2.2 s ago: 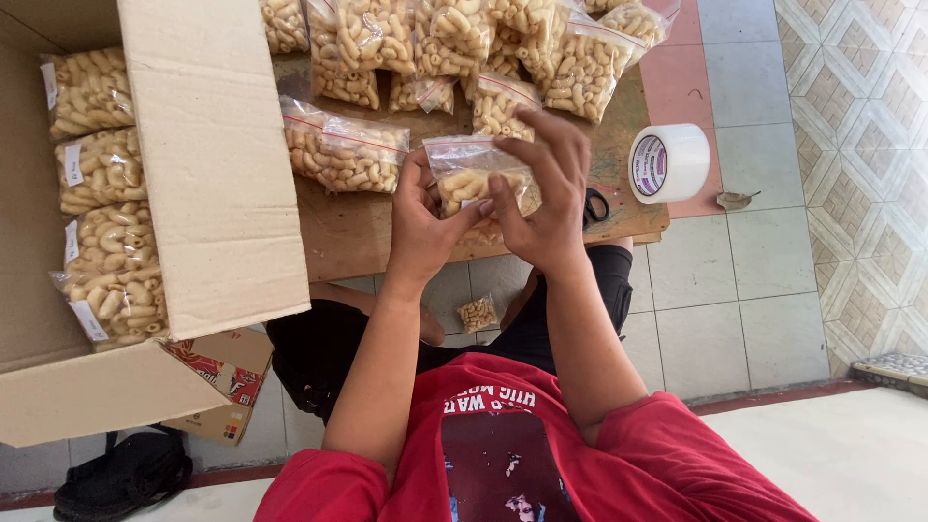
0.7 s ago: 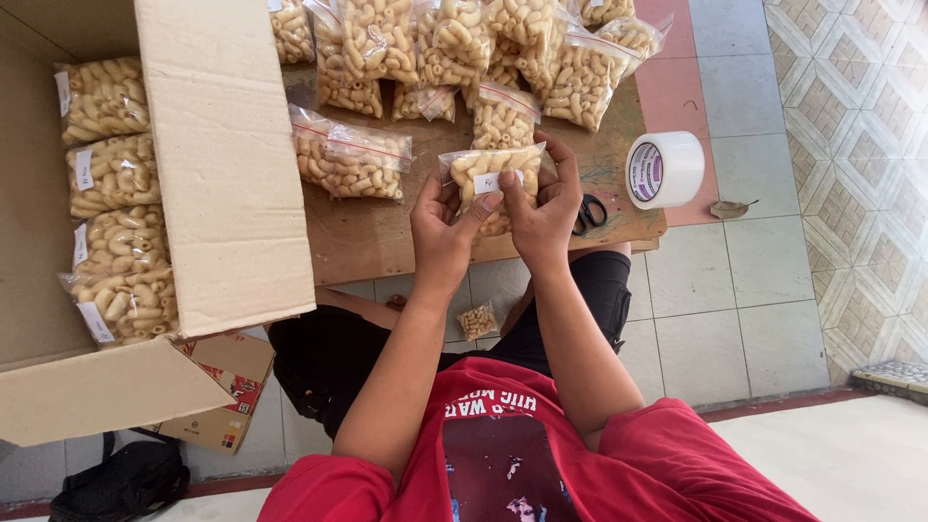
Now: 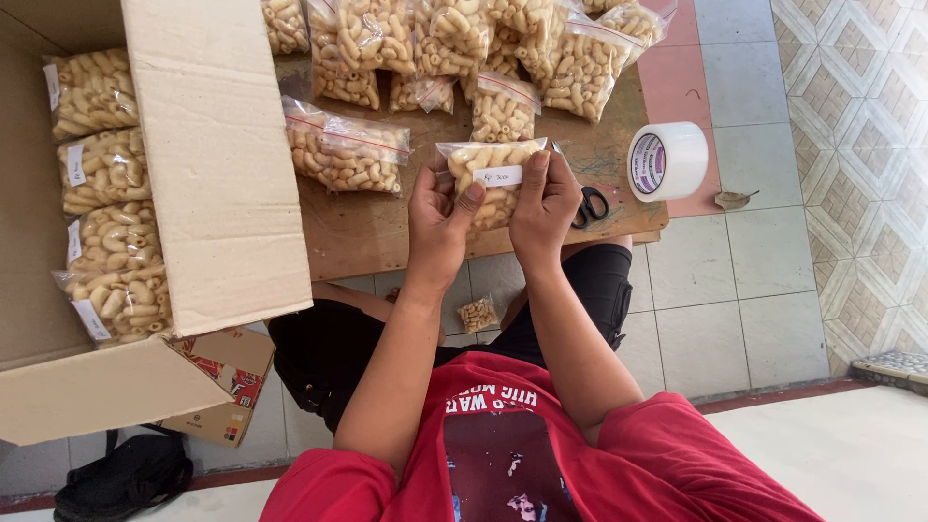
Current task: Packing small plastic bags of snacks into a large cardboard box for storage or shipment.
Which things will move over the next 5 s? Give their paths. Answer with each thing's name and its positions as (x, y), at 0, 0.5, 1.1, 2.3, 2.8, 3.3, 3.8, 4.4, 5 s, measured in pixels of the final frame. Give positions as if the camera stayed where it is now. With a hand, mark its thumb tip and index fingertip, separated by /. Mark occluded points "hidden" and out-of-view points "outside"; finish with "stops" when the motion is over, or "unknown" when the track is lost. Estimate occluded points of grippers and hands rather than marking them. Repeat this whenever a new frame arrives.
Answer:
small labeled plastic bag of macaroni snacks: (492, 181) (492, 180) (496, 188) (495, 183) (490, 183) (483, 185) (472, 184) stops
left hand: (484, 183)/(469, 162) (484, 183)/(471, 162) (473, 183)/(468, 176) (510, 205)/(475, 161) (498, 203)/(464, 158) (487, 196)/(464, 167) (455, 185)/(439, 151) (454, 188)/(439, 152) (468, 186)/(449, 160)
right hand: (548, 160)/(524, 154) (530, 159)/(515, 165) (559, 163)/(531, 190) (534, 157)/(524, 172) (514, 169)/(510, 167) (511, 169)/(506, 178) (508, 168)/(498, 159) (522, 168)/(508, 168) (497, 176)/(503, 161)

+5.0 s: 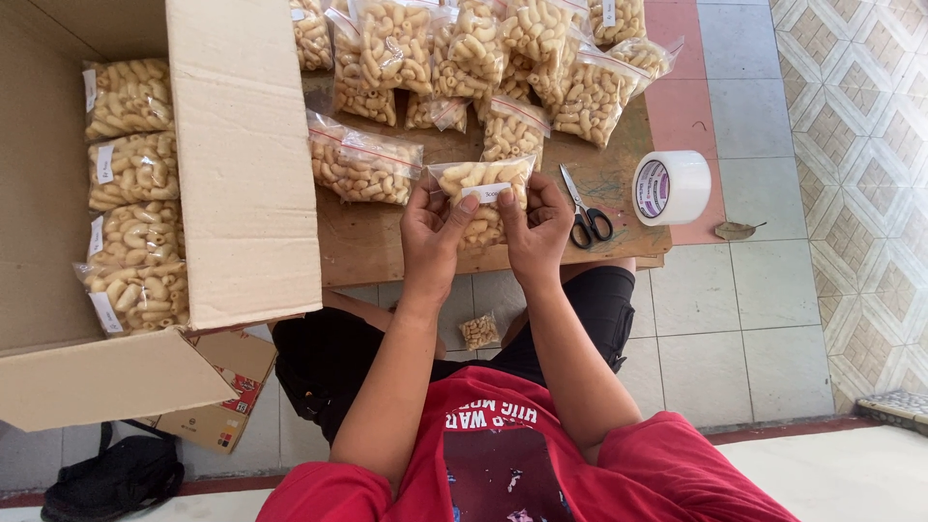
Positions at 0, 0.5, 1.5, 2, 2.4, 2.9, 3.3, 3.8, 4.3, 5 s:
small labeled plastic bag of macaroni snacks: (483, 199) (471, 198) (119, 194) (154, 242) (167, 258) (176, 270) (153, 265) (198, 267) (173, 274) (183, 283)
left hand: (478, 199)/(460, 174) (475, 200)/(450, 176) (225, 226)/(178, 156) outside (23, 285)/(20, 245) (31, 304)/(42, 276) (37, 293)/(14, 233) (37, 295)/(41, 260) (36, 291)/(21, 230) outside
right hand: (506, 191)/(513, 177) (504, 189)/(500, 169) (288, 161)/(294, 114) unknown

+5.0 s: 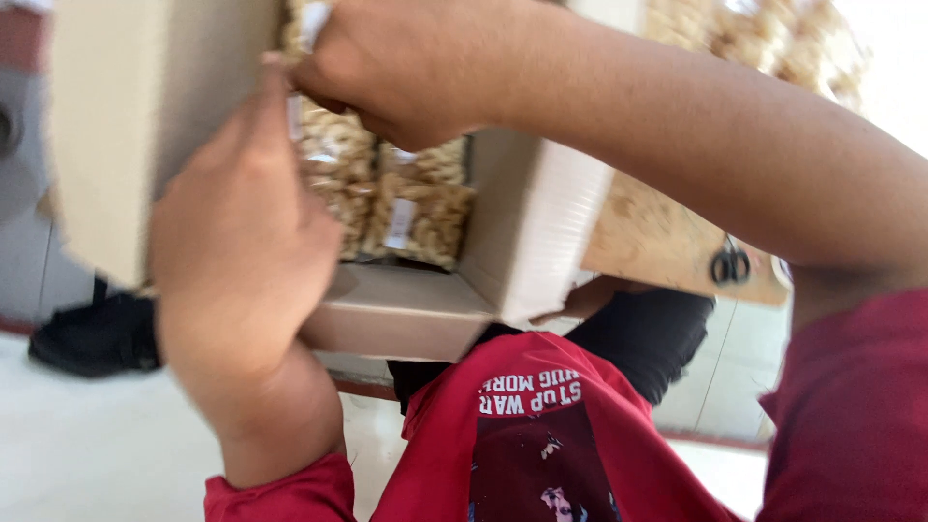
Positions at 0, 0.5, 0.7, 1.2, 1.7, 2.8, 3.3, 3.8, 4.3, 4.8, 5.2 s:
small labeled plastic bag of macaroni snacks: hidden (704, 154) (704, 154) (704, 154) (697, 158) (693, 180) (660, 217) (663, 219) (655, 219) (650, 222) (647, 221)
left hand: (293, 188)/(278, 53) (733, 266)/(743, 166) (794, 293)/(802, 226) (701, 206)/(708, 157) (683, 219)/(702, 172) (666, 189)/(671, 168) (692, 226)/(682, 211) (690, 215)/(678, 225) (690, 213)/(684, 220) (685, 216)/(676, 221) (691, 224)/(684, 223)

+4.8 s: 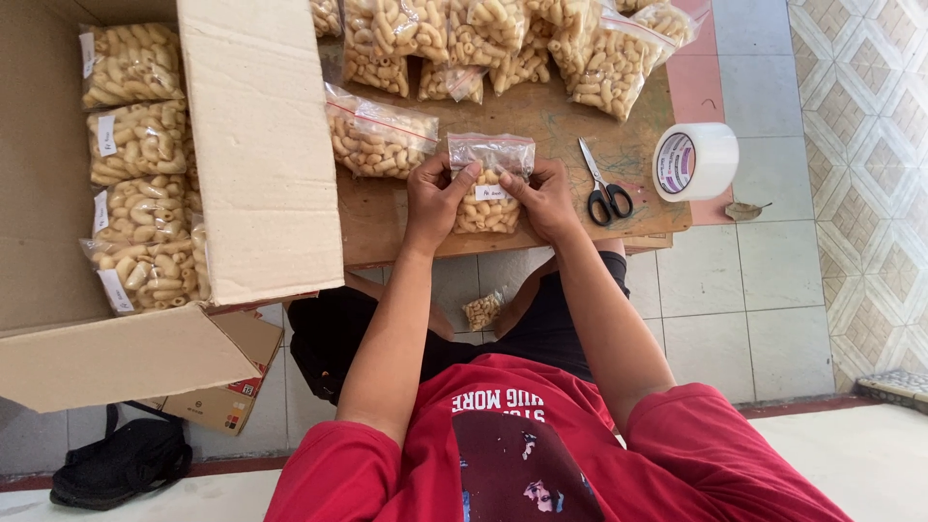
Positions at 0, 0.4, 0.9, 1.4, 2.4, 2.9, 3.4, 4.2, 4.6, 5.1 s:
small labeled plastic bag of macaroni snacks: (489, 186) (491, 186) (485, 189) (487, 189) (501, 167) (488, 166) (489, 182) (496, 178) (504, 175) (494, 174)
left hand: (481, 165)/(477, 172) (494, 170)/(491, 171) (484, 164)/(483, 166) (493, 168)/(489, 169) (509, 191)/(481, 142) (502, 196)/(469, 132) (498, 190)/(469, 132) (500, 184)/(475, 139) (511, 182)/(480, 163) (501, 177)/(472, 155)
right hand: (492, 172)/(496, 179) (497, 170)/(500, 180) (491, 172)/(492, 172) (499, 164)/(499, 164) (525, 148)/(541, 132) (480, 175)/(478, 158) (486, 165)/(485, 145) (508, 180)/(523, 133) (528, 167)/(539, 132) (515, 177)/(532, 131)

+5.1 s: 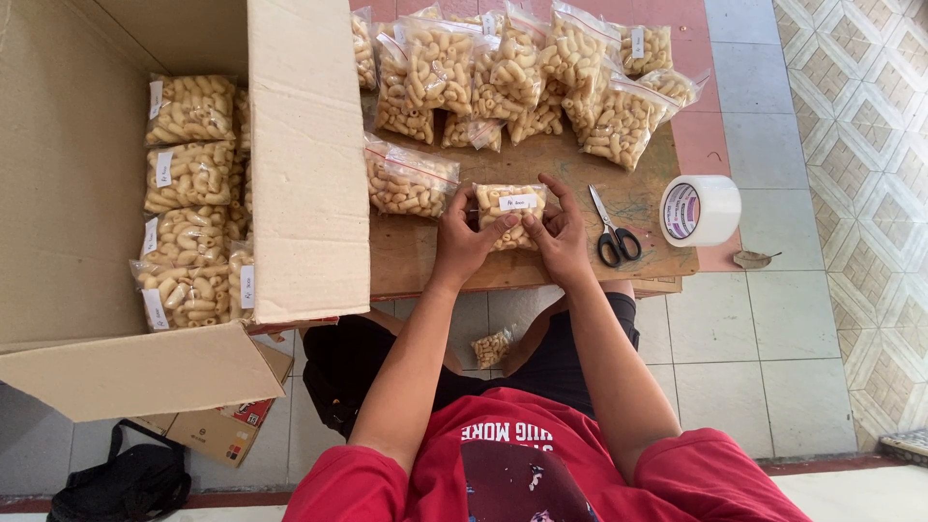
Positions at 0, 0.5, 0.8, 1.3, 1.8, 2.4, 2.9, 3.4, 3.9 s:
left hand: (518, 218)/(491, 197) (521, 225)/(493, 183) (514, 217)/(486, 178) (512, 215)/(487, 180) (519, 223)/(490, 179) (524, 229)/(497, 179) (520, 231)/(497, 199) (515, 217)/(504, 192) (507, 217)/(498, 189)
right hand: (530, 218)/(547, 177) (529, 214)/(552, 171) (522, 222)/(552, 167) (526, 218)/(555, 171) (536, 215)/(560, 169) (535, 211)/(563, 168) (533, 214)/(542, 181) (529, 212)/(536, 182) (523, 210)/(530, 190)

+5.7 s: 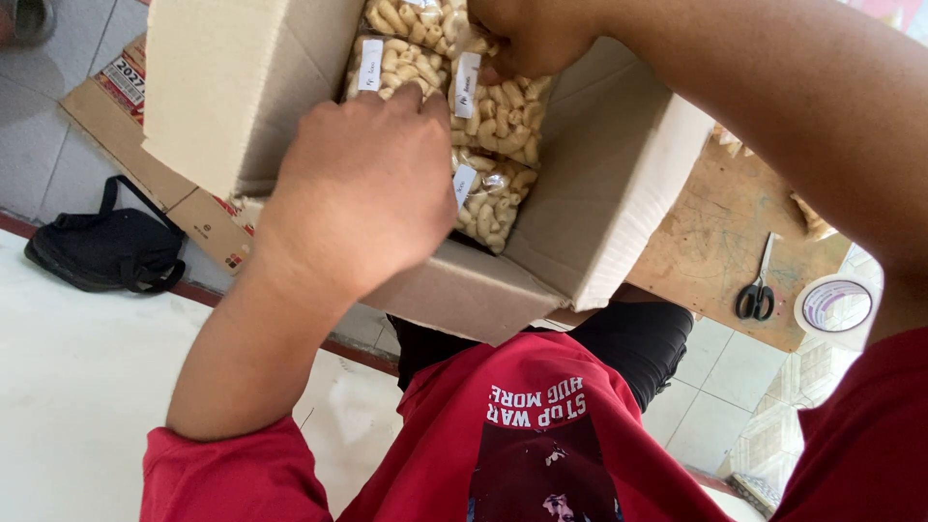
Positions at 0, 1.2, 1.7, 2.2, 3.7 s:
small labeled plastic bag of macaroni snacks: (497, 104) (506, 114) (519, 131) stops
left hand: (413, 172)/(421, 151) (432, 150)/(428, 139) (540, 126)/(568, 64) (883, 417)/(895, 377) (728, 265)/(714, 212)
right hand: (484, 83)/(506, 42) (518, 124)/(522, 55) unknown

